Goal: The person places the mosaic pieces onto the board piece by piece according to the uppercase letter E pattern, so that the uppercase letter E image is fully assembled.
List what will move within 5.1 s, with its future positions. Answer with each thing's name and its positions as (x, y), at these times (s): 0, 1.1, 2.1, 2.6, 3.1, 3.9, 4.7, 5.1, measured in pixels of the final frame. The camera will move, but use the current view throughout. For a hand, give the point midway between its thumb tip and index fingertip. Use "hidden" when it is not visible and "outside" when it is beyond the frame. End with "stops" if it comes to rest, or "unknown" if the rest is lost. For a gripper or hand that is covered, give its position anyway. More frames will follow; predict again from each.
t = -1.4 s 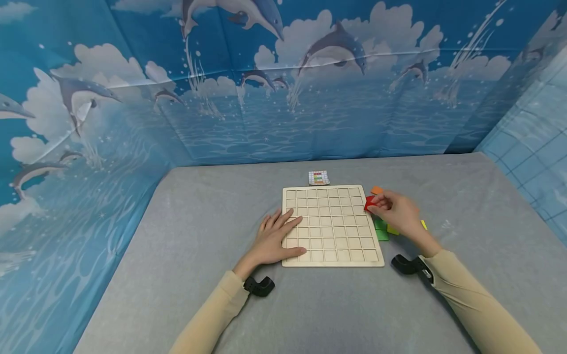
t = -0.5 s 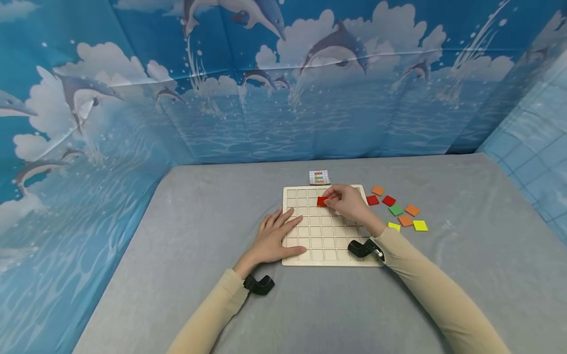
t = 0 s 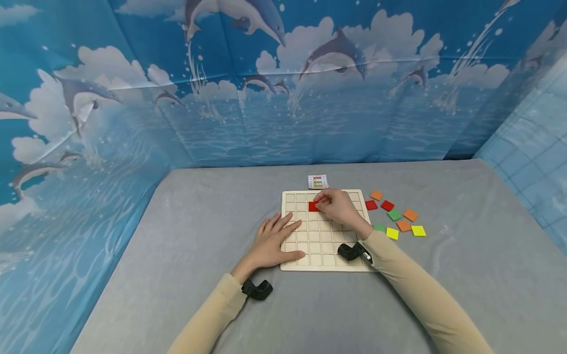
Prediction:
right hand: (324, 204) (323, 202) (329, 206) (363, 202) (378, 205) (383, 211) stops

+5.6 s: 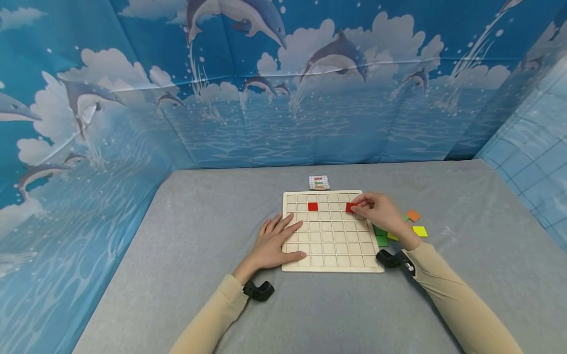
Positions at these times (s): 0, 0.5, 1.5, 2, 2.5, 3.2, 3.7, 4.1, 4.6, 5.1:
red square mosaic tile: (352, 206) (330, 208) (324, 206) stops
right hand: (362, 207) (341, 205) (337, 204) (337, 207) (348, 210) (389, 205) (394, 207) (395, 208) (392, 209) (386, 207)

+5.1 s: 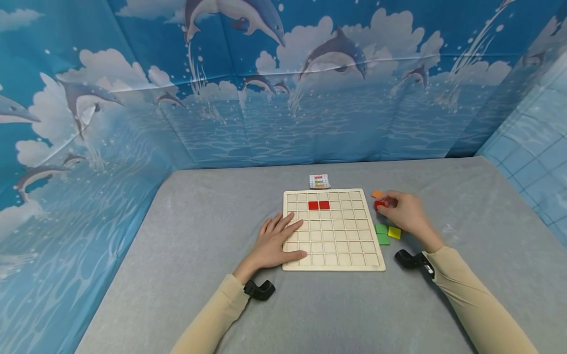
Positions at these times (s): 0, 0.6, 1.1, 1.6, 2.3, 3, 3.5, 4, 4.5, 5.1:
red square mosaic tile: (380, 205) (349, 205) (338, 205) stops
right hand: (386, 206) (360, 205) (349, 204) (346, 201) (346, 203) (352, 209) (383, 212) (399, 228) (402, 233) (404, 234)

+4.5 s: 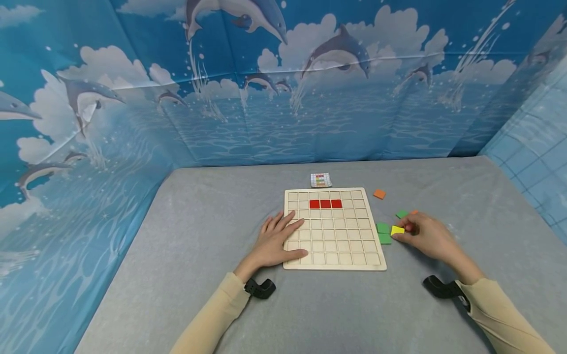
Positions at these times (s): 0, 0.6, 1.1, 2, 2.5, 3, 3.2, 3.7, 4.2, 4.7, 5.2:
yellow square mosaic tile: (398, 230) (398, 232) (390, 226) (337, 216) (320, 213) (316, 213) stops
right hand: (404, 233) (405, 234) (398, 229) (350, 217) (331, 211) (326, 211) (325, 211) (327, 210) (328, 214) (331, 217) (358, 217)

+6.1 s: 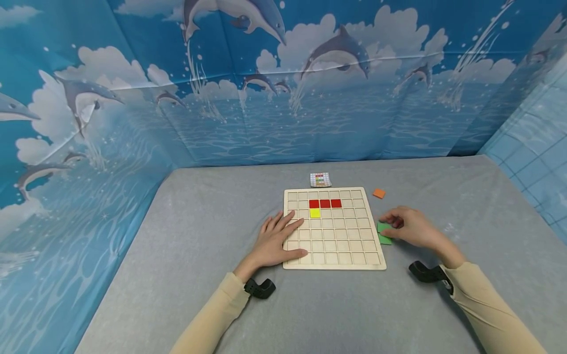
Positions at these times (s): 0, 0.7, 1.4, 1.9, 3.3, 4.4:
green square mosaic tile: (384, 227) (386, 229) (337, 224) (317, 225) stops
right hand: (389, 227) (393, 229) (348, 225) (328, 225) (327, 226) (385, 237)

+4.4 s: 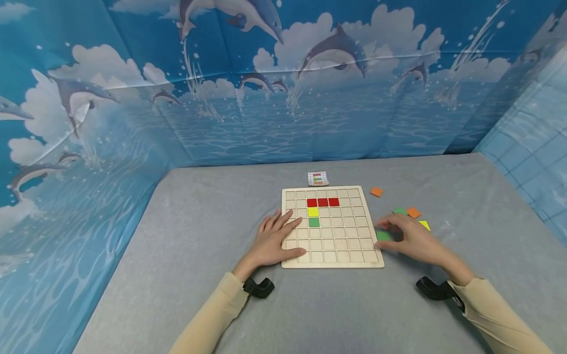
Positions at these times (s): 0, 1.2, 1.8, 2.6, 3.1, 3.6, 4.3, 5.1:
green square mosaic tile: (384, 237) (384, 231) (346, 222) (325, 222) stops
right hand: (383, 235) (393, 232) (357, 223) (336, 220) (339, 219) (340, 221) (377, 214) (408, 217)

